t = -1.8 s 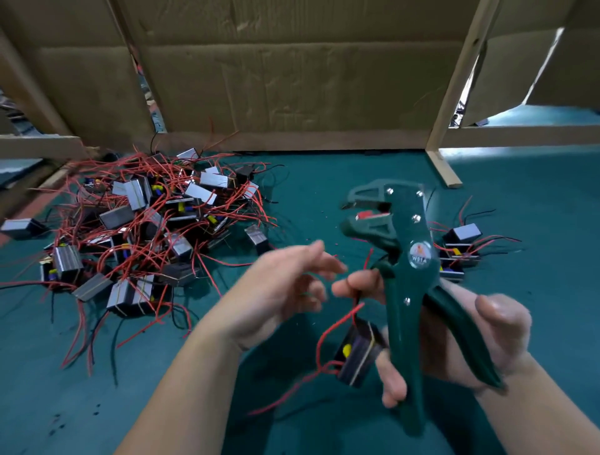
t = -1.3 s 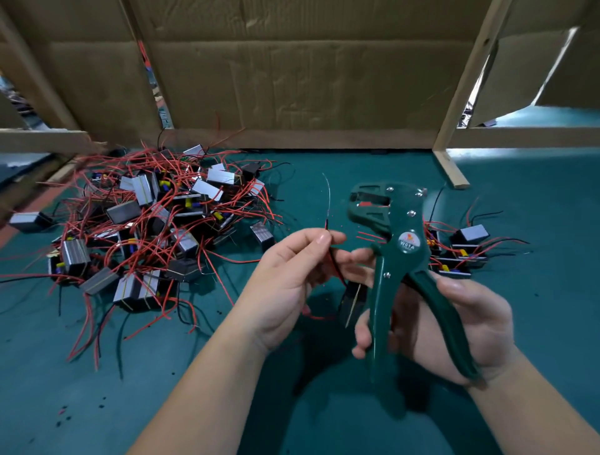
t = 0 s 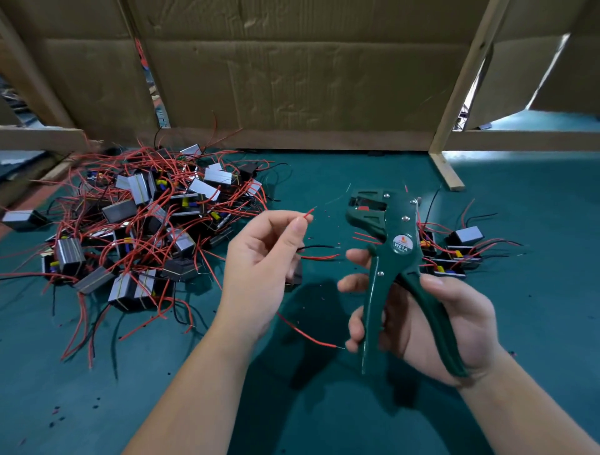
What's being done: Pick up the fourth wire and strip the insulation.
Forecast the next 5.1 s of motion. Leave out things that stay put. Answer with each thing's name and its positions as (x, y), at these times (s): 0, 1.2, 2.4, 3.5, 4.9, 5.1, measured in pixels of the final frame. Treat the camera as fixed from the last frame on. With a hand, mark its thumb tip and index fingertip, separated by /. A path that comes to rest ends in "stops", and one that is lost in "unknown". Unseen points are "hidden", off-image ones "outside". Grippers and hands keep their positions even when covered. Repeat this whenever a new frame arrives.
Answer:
green wire stripper: (398, 258) (387, 264) (369, 280) (364, 272) (441, 239) (430, 245)
black module with red wires: (293, 272) (277, 256) hidden (317, 266) hidden hidden
black module with red wires: (219, 220) (219, 220) (219, 220) hidden (230, 239) (278, 231)
left hand: (302, 221)/(309, 224) (294, 230)/(282, 229) (279, 219)/(285, 220) (289, 223)/(292, 234) (233, 237)/(219, 225) (266, 229)/(252, 219)
right hand: (409, 283)/(338, 258) (391, 286)/(342, 284) (348, 311)/(346, 324) (364, 314)/(300, 279) (427, 276)/(385, 210) (416, 284)/(372, 219)

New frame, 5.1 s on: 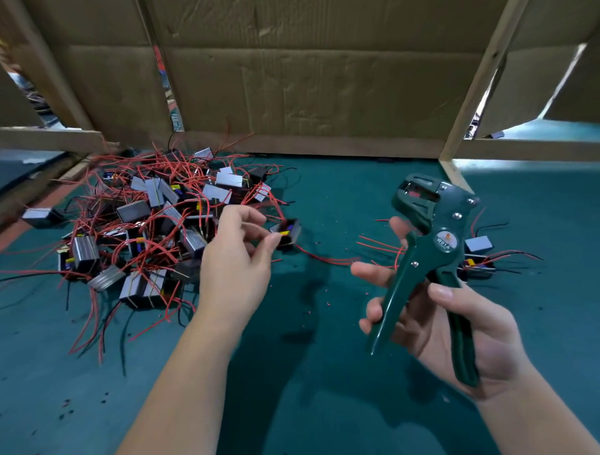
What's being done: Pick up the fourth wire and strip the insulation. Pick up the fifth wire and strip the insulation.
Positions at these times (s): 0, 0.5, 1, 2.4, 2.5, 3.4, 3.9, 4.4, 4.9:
green wire stripper: (439, 253) (425, 256) (387, 267) (417, 259) (429, 255) (385, 284) (377, 278) (413, 264) (436, 248)
black module with red wires: (287, 235) (372, 270) (342, 284) (298, 275) (299, 275) (304, 274) (307, 274) (325, 260) hidden
left hand: (275, 232)/(262, 222) (369, 292)/(331, 284) (351, 250)/(352, 253) (303, 221)/(331, 230) (302, 224)/(330, 223) (315, 240)/(306, 253) (309, 227)/(318, 241) (289, 219)/(323, 239) (317, 247)/(305, 218)
right hand: (424, 292)/(381, 226) (417, 301)/(363, 240) (385, 319)/(344, 283) (412, 278)/(361, 273) (435, 275)/(375, 260) (377, 306)/(358, 321) (382, 322)/(326, 303) (436, 265)/(359, 253) (417, 262)/(385, 238)

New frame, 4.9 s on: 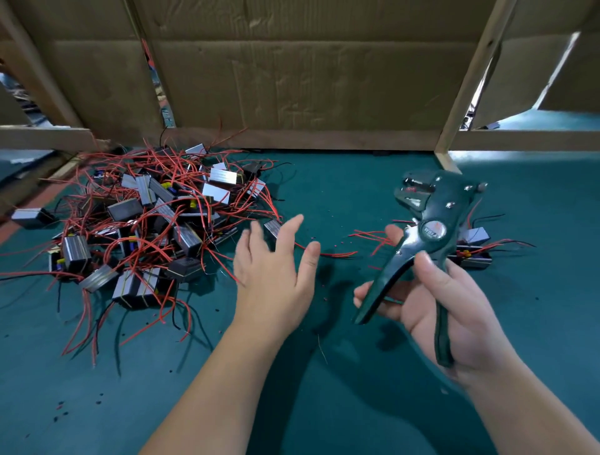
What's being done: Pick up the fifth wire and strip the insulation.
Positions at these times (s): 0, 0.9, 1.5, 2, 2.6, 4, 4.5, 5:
green wire stripper: (429, 239) (412, 248) (404, 254) (397, 264) (394, 267) (381, 275) (383, 275) (408, 257)
black module with red wires: (274, 230) (304, 249) (285, 250) (279, 247) (275, 245) (266, 244) (270, 245) (275, 247)
left hand: (311, 242)/(298, 213) (314, 248)/(307, 213) (320, 239)/(322, 239) (314, 235)/(317, 237) (307, 231)/(310, 228) (283, 222)/(296, 216) (280, 227)/(299, 220) (291, 229)/(301, 229)
right hand: (410, 253)/(379, 230) (412, 287)/(355, 242) (406, 290)/(351, 252) (411, 271)/(337, 271) (409, 285)/(342, 283) (394, 293)/(330, 301) (384, 292)/(348, 309) (390, 281)/(358, 266)

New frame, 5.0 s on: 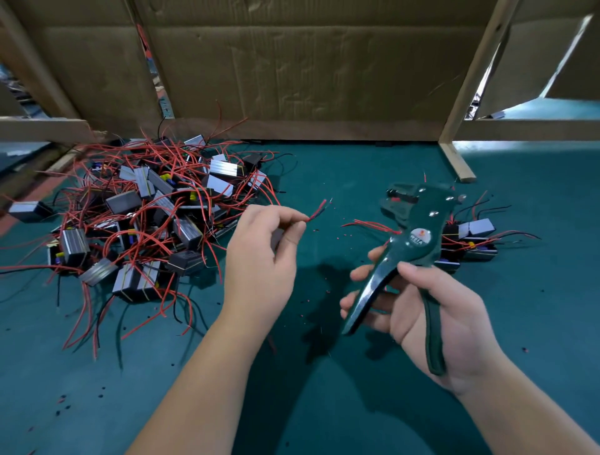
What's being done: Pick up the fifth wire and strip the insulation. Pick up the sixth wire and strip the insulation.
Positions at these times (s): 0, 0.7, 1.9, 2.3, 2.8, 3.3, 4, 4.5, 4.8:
green wire stripper: (415, 249) (427, 239) (427, 241) (404, 253) (397, 254) (433, 246) (385, 269) (390, 267) (390, 268)
black module with red wires: (277, 239) (378, 202) hidden hidden hidden hidden hidden hidden hidden
black module with red wires: hidden hidden (367, 253) (353, 263) (353, 249) (298, 261) (274, 239) (278, 244) (282, 245)
left hand: (294, 221)/(304, 221) (321, 231)/(318, 207) (371, 300)/(377, 335) (336, 229)/(340, 221) (358, 257)/(361, 241) (287, 217)/(299, 220) (310, 214)/(317, 217) (308, 215)/(313, 223) (314, 219)/(321, 227)
right hand: (397, 274)/(363, 258) (385, 290)/(360, 232) (424, 258)/(354, 232) (412, 285)/(340, 241) (405, 295)/(345, 262) (442, 258)/(367, 227) (389, 321)/(342, 298) (382, 306)/(347, 292) (384, 290)/(354, 299)

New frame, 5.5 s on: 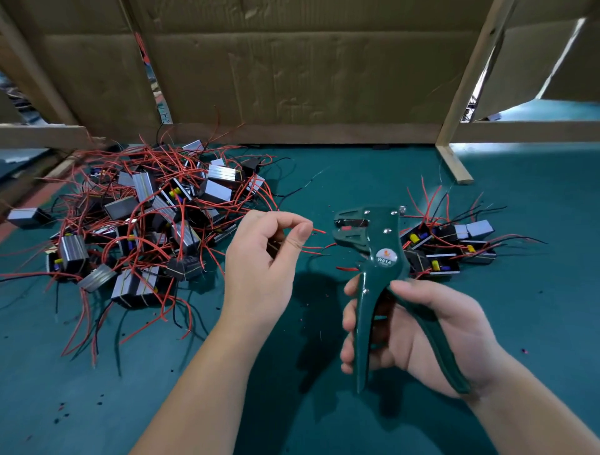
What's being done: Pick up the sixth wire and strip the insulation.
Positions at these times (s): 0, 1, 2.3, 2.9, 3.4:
green wire stripper: (383, 267) (382, 275) (445, 242) (447, 240) (437, 242)
black module with red wires: (275, 247) (282, 252) (406, 223) hidden hidden
left hand: (304, 220)/(311, 223) (314, 221)/(319, 225) (286, 225)/(273, 188) (230, 212)/(230, 199) (220, 192)/(229, 225)
right hand: (392, 297)/(340, 295) (373, 309)/(342, 307) (436, 238)/(400, 236) (436, 251)/(363, 234) (422, 233)/(419, 239)

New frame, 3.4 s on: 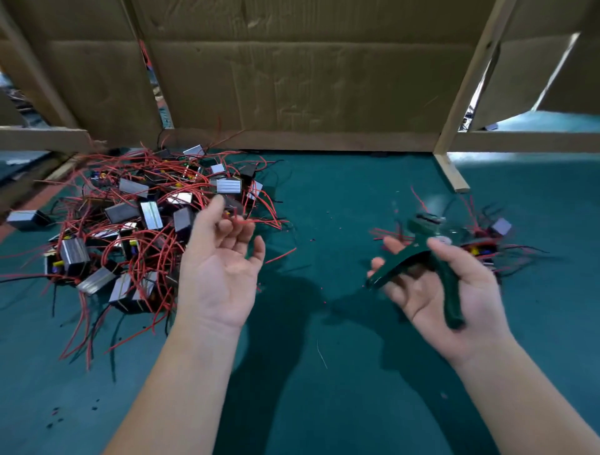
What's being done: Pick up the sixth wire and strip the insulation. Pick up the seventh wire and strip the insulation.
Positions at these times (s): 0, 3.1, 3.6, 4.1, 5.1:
green wire stripper: (433, 251) hidden (441, 241) hidden hidden
left hand: (219, 199)/(228, 232) (301, 230)/(310, 229) (338, 247)/(346, 257) unknown

